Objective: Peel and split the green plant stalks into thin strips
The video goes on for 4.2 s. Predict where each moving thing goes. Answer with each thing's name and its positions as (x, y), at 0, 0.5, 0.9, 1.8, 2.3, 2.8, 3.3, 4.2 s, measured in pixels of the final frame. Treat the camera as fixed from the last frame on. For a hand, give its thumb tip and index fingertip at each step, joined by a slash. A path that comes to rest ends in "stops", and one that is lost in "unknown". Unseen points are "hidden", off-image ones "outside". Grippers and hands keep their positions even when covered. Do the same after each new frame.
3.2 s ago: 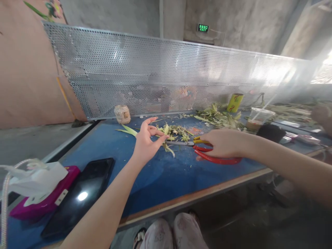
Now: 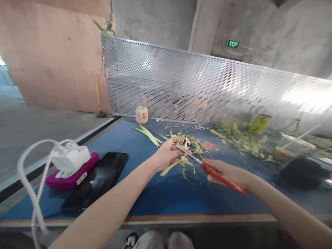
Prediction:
frayed green plant stalk: (183, 159) (177, 161) (171, 158) (176, 150) (181, 153) (176, 155) (169, 152) (180, 144)
left hand: (187, 151)/(183, 142) (187, 147)/(181, 140) (186, 149)/(184, 140) (184, 143)/(174, 135) (190, 150)/(180, 134) (188, 145)/(169, 127) (175, 137)/(165, 127) (179, 136)/(171, 125)
right hand: (203, 178)/(207, 176) (195, 176)/(205, 174) (206, 176)/(202, 186) (207, 173)/(209, 168) (188, 149)/(185, 149) (195, 142)/(191, 144) (218, 139)/(217, 140) (180, 148)/(179, 151)

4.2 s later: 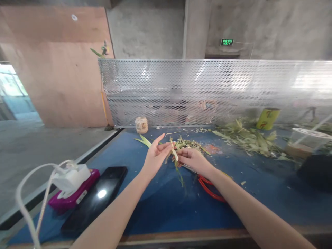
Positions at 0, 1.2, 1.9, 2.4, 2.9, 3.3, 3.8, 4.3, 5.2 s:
scissors with red and yellow handles: (202, 179) (202, 179) (202, 179) (202, 179) (202, 179) (202, 179) (203, 176) (212, 157) (187, 159)
frayed green plant stalk: (175, 154) (176, 154) (184, 145) (186, 145) (183, 147) (180, 150) (173, 146) (168, 133) (157, 131)
left hand: (172, 146)/(165, 134) (177, 153)/(173, 137) (175, 152)/(165, 138) (212, 170)/(217, 157) (208, 137)/(207, 118) (183, 148)/(183, 148) (179, 148)/(180, 147) (169, 140)/(175, 139) (158, 137)/(162, 134)
right hand: (175, 158)/(175, 161) (182, 161)/(180, 162) (187, 148)/(188, 151) (188, 145)/(188, 147) unknown

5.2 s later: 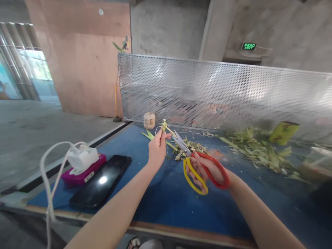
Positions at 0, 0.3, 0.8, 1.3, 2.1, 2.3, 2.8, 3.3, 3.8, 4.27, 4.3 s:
frayed green plant stalk: (164, 127) (169, 129) stops
left hand: (165, 133)/(169, 131) (169, 135)/(171, 133) (171, 136)/(173, 133) (170, 135)/(174, 139) (169, 135)/(173, 133) (169, 135)/(174, 135) (168, 136)/(173, 136) (170, 137)/(172, 130) (169, 137)/(169, 129) (166, 135)/(169, 130) (166, 135)/(169, 130)

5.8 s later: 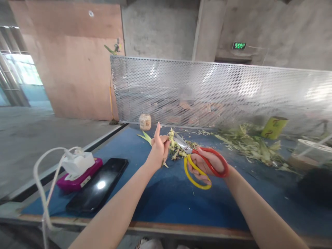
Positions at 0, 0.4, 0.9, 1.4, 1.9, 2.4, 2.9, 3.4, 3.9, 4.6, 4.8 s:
scissors with red and yellow handles: (192, 154) (192, 153) (191, 151) (191, 152) (190, 149) (188, 159) (189, 164) stops
frayed green plant stalk: hidden (174, 141) (178, 143) (177, 142) (175, 140) (159, 131) (159, 131) (156, 130) (157, 131) (168, 137) (172, 139)
right hand: (195, 147)/(192, 167) (196, 146)/(190, 164) (197, 145)/(188, 162) (196, 145)/(190, 164) (194, 144)/(189, 160) (187, 164)/(194, 162) (184, 161)/(184, 158) (167, 163)/(163, 161) (176, 161)/(170, 159) (178, 150)/(178, 150) (177, 153)/(176, 155)

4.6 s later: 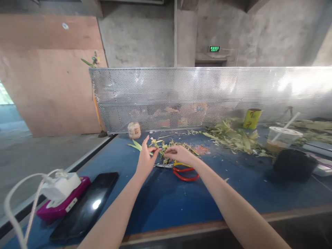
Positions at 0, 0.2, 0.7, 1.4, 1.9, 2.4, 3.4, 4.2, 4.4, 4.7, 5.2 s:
frayed green plant stalk: (155, 144) (160, 145) (175, 144) hidden hidden hidden hidden hidden hidden hidden hidden
long pale green leaf: (137, 145) (137, 145) (137, 145) (137, 145) (137, 145) (143, 142) (153, 136) (177, 133) (174, 130) (172, 128) (164, 133)
left hand: (160, 149)/(150, 135) (161, 149)/(150, 134) (159, 161)/(151, 141) (158, 160)/(147, 142) (160, 162)/(151, 143) unknown
right hand: (167, 154)/(167, 155) (166, 158)/(165, 160) (180, 142)/(178, 146) (172, 154)/(171, 150) (168, 158)/(166, 151) (167, 160)/(165, 155) (167, 157)/(165, 153) (172, 142)/(174, 143) (171, 144)/(172, 144) (165, 151)/(169, 146) (169, 148)/(171, 148)

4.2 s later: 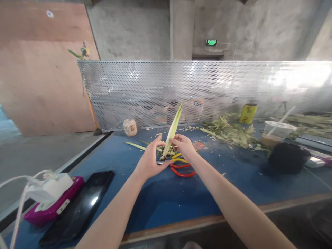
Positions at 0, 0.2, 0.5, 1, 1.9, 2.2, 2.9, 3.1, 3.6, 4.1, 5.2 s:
long pale green leaf: (173, 129) (171, 126) (169, 123) (161, 129) (161, 129) (169, 129) (178, 127) (187, 126) (170, 131) (168, 132) (149, 136)
thin whitish leaf strip: hidden hidden hidden hidden (154, 133) (141, 132) (133, 133) (132, 133) (140, 137) (137, 138) (115, 162)
left hand: (169, 158)/(162, 137) (164, 151)/(155, 133) (163, 149)/(153, 134) (160, 148)/(149, 136) (156, 143)/(146, 134) (154, 142)/(145, 136) (148, 141)/(138, 137) (147, 141)/(137, 137) (149, 143)/(139, 137) (148, 146)/(134, 137) (152, 144)/(133, 135)
right hand: (169, 139)/(171, 139) (167, 141)/(169, 141) (162, 148)/(166, 143) (166, 144)/(168, 145) (167, 143)/(170, 145) (171, 141)/(173, 143) (175, 138)/(177, 139) (180, 138)/(180, 138) (174, 143)/(172, 144) (173, 145)/(170, 145) (166, 151)/(162, 146)

